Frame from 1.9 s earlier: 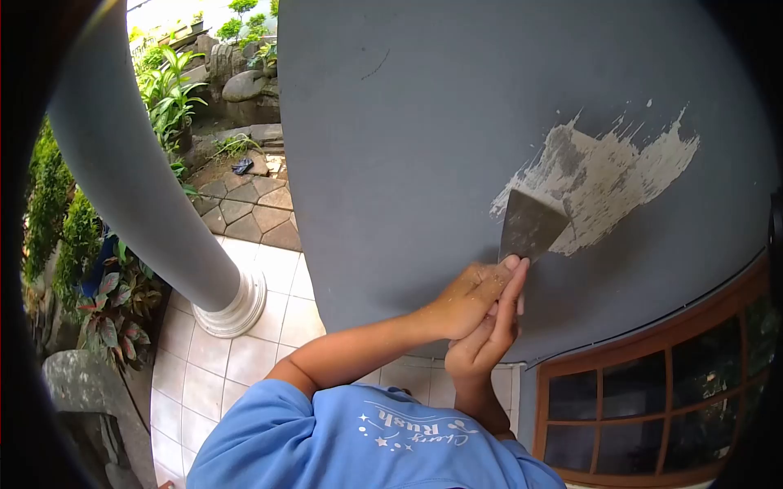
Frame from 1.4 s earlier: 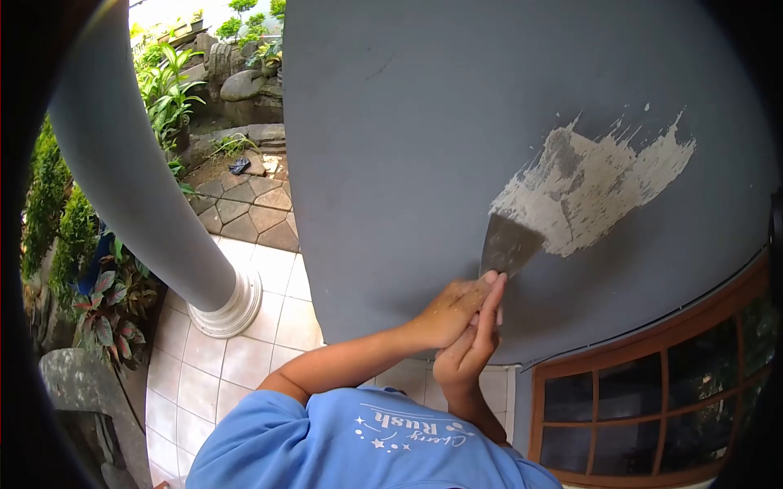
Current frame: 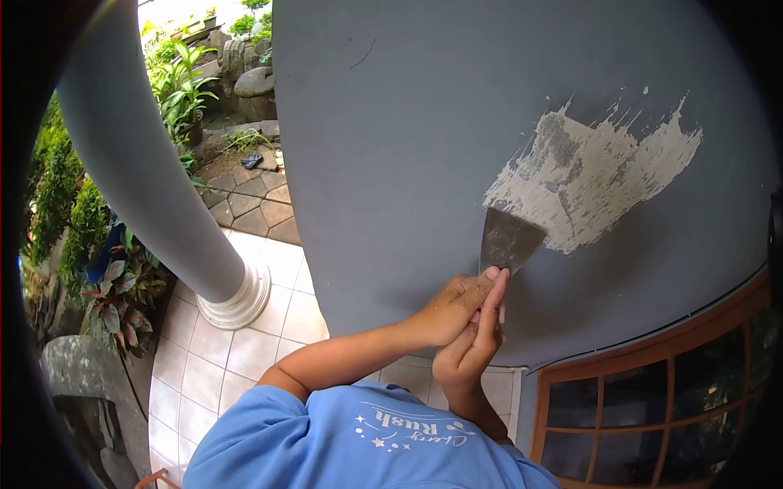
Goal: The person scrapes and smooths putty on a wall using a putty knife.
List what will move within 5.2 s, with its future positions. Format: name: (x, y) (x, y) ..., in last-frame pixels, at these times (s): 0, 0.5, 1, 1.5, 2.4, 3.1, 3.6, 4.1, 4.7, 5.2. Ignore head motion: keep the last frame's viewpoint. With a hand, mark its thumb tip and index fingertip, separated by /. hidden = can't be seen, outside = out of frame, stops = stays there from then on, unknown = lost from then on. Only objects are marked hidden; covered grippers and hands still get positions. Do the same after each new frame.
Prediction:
metal putty knife: (508, 244) (506, 248) (513, 238) (517, 232) (508, 251) (500, 258) (503, 263) (510, 251) stops
left hand: (495, 266)/(498, 314) (494, 275)/(496, 320) (501, 261)/(508, 308) (501, 259)/(508, 304) (502, 270)/(498, 312) (484, 270)/(474, 318) (482, 284)/(484, 325) (492, 276)/(496, 310) (481, 273)/(491, 308) (499, 271)/(503, 306)
right hand: (472, 314)/(508, 270) (476, 321)/(507, 277) (490, 305)/(515, 256) (490, 306)/(514, 257) (469, 307)/(499, 277) (459, 313)/(499, 280) (461, 327)/(499, 290) (483, 318)/(507, 277) (480, 318)/(502, 274) (480, 315)/(499, 273)

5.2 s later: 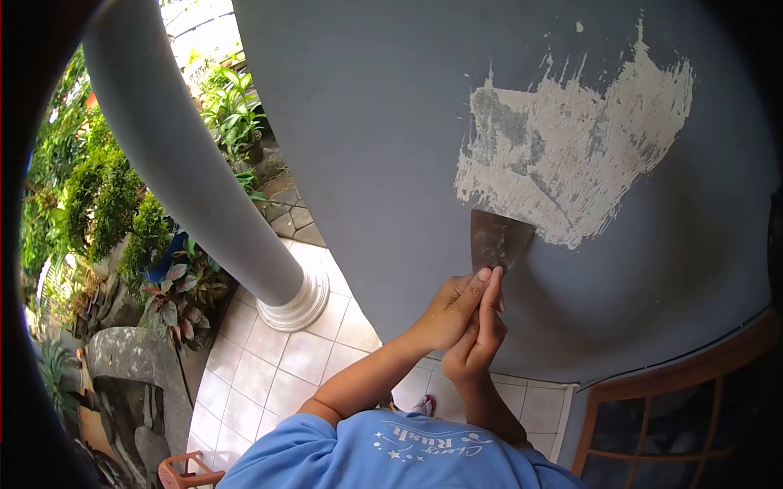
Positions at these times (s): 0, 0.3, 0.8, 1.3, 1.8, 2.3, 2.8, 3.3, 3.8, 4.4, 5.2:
metal putty knife: (498, 246) (490, 222) (486, 222) (495, 208) (487, 209) (499, 194) (497, 182) (473, 228) (477, 234) (480, 241) (507, 217)
left hand: (485, 267)/(498, 306) (469, 245)/(484, 290) (466, 239)/(479, 289) (464, 234)/(478, 287) (463, 232)/(473, 286) (472, 229)/(485, 283) (477, 212)/(492, 275) (457, 250)/(468, 291) (465, 262)/(473, 308) (468, 261)/(474, 305) (489, 245)/(489, 295)
right hand: (470, 313)/(493, 270) (455, 286)/(487, 242) (446, 287)/(485, 244) (437, 283)/(485, 238) (446, 284)/(484, 234) (456, 267)/(501, 217) (461, 272)/(503, 209) (442, 293)/(480, 246) (447, 307)/(481, 262) (449, 304)/(481, 266) (465, 291)/(507, 249)

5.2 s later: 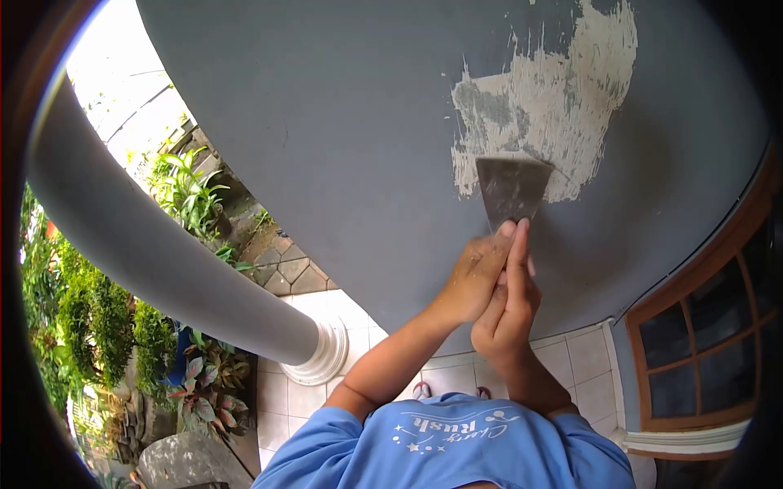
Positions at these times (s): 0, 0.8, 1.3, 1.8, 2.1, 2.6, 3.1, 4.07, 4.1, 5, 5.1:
metal putty knife: (511, 196) (500, 213) (500, 219) (496, 220) (496, 219) (500, 223) (498, 180) (504, 175) (506, 172) (561, 195) (567, 175)
left hand: (506, 227)/(520, 273) (497, 239)/(517, 284) (498, 244)/(524, 290) (493, 239)/(518, 286) (496, 238)/(518, 282) (500, 241)/(521, 287) (498, 202)/(528, 254) (505, 203)/(531, 254) (504, 194)/(533, 248) (397, 218)/(384, 188) (364, 162)/(346, 120)
right hand: (501, 278)/(524, 225) (496, 289)/(515, 237) (495, 295)/(519, 241) (491, 293)/(512, 239) (493, 294)/(514, 240) (501, 296)/(518, 243) (498, 274)/(517, 216) (508, 270)/(529, 214) (507, 267)/(528, 209) (580, 260)/(581, 213) (583, 238)/(582, 195)

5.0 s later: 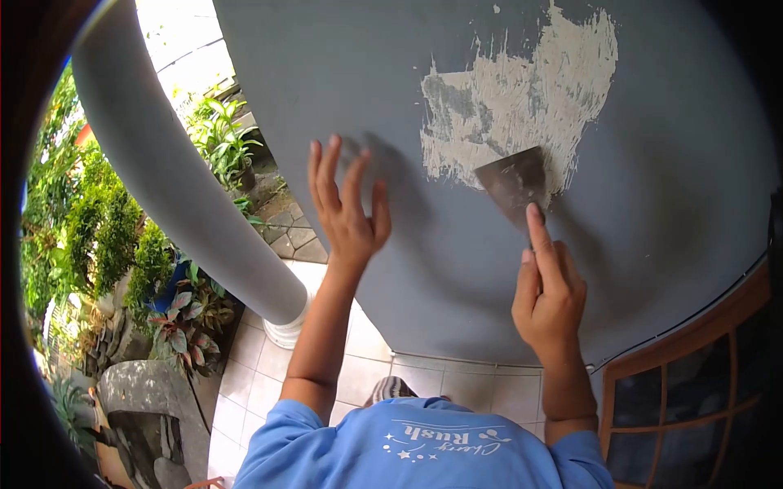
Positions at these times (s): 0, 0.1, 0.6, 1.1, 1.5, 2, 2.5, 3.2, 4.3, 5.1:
metal putty knife: (519, 189) (531, 175) (488, 107) (475, 116) (468, 169) (476, 137) (461, 170) (462, 183) (451, 168) (441, 193)
left hand: (371, 179)/(363, 151) (353, 128)/(343, 92) (360, 93)/(346, 43) (367, 100)/(353, 46) (367, 106)/(352, 51) (367, 108)/(349, 52) (365, 106)/(350, 50) (371, 110)/(353, 54) (368, 108)/(350, 52) (367, 105)/(352, 50)
right hand: (531, 258)/(532, 208) (541, 241)/(540, 194) (493, 176)/(489, 120) (473, 187)/(476, 138) (467, 230)/(470, 186) (465, 195)/(482, 160) (458, 231)/(473, 188) (450, 250)/(458, 218) (438, 235)/(446, 202) (431, 251)/(437, 219)

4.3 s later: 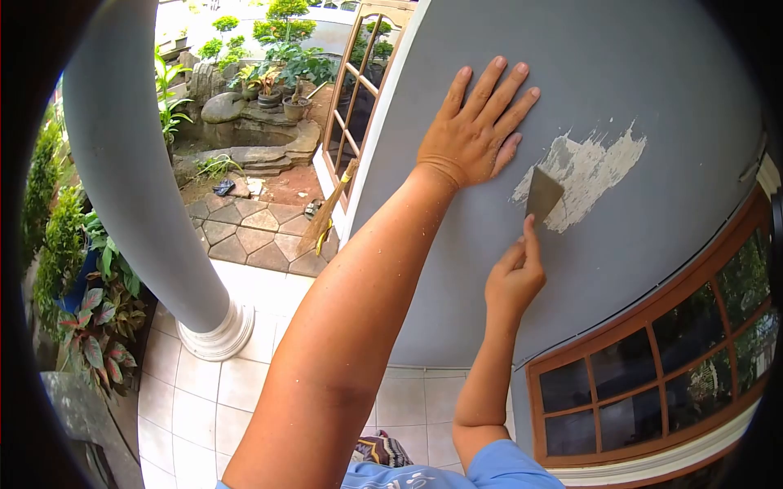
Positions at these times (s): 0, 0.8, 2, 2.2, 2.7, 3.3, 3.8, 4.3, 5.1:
metal putty knife: (542, 198) (527, 213) (533, 202) (528, 211) (541, 195) (577, 250) (591, 285) (531, 271) (541, 177)
right hand: (523, 244)/(530, 221) (509, 257)/(518, 232) (510, 249)/(520, 222) (513, 251)/(524, 224) (520, 235)/(529, 209) (556, 292)/(577, 268) (582, 326)/(591, 307) (604, 306)/(606, 280) (631, 182)/(653, 164)

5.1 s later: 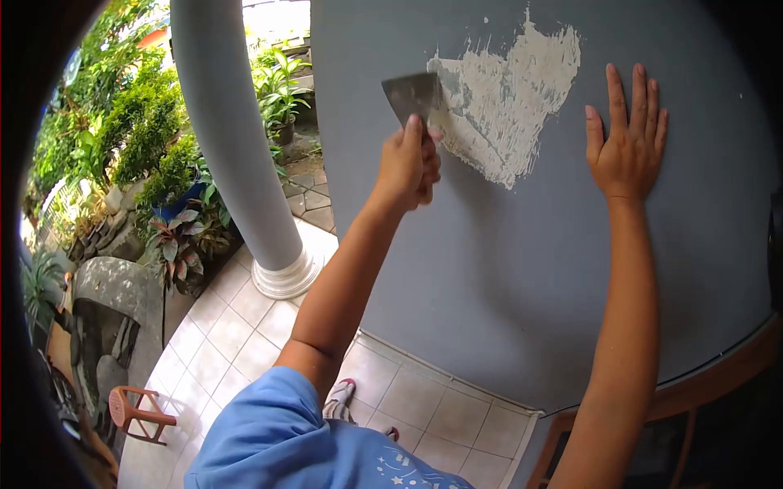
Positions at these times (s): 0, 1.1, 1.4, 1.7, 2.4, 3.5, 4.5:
metal putty knife: (412, 101) (398, 122) (397, 129) (408, 129) (398, 133) (405, 74) (388, 102)
left hand: (416, 116)/(435, 139) (402, 133)/(408, 161) (398, 142)/(408, 170) (406, 143)/(407, 173) (402, 142)/(411, 169) (408, 83)/(421, 115) (385, 113)/(398, 142)

